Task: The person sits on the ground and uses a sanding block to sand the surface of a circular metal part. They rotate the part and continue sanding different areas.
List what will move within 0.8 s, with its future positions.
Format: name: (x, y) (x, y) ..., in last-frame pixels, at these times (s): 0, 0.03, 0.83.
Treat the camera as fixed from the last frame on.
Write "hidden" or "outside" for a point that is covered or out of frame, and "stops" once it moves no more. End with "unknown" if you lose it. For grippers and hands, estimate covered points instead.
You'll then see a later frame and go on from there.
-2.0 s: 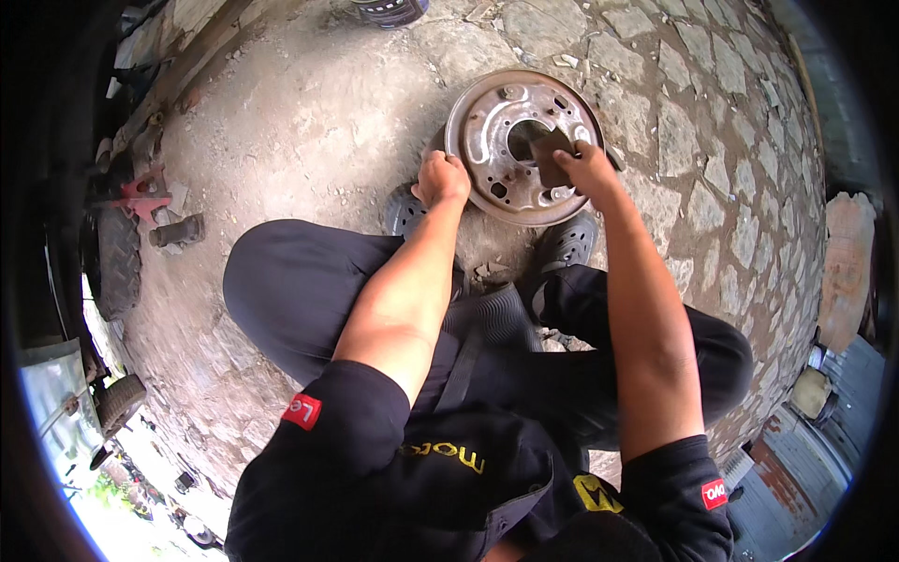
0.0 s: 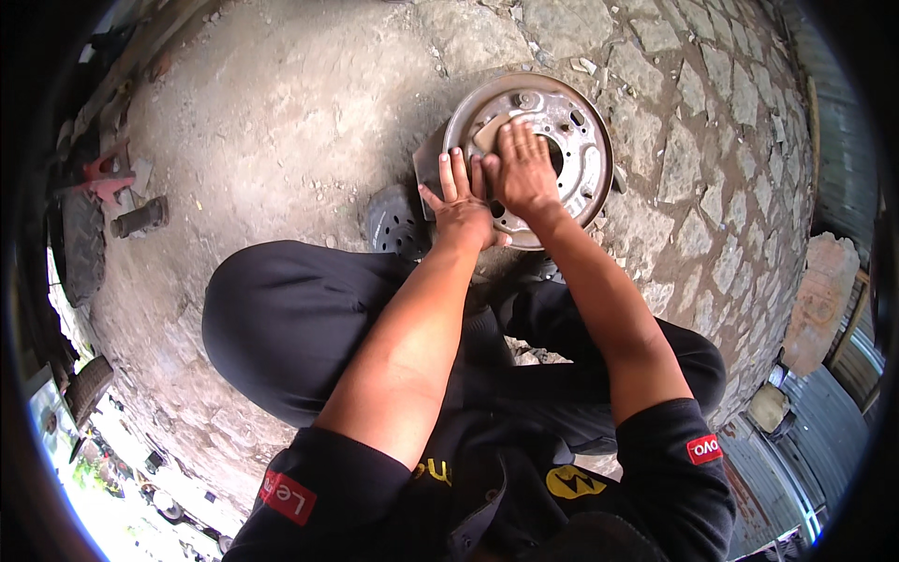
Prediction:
brown sandpaper piece: (499, 139) (499, 145) (537, 130)

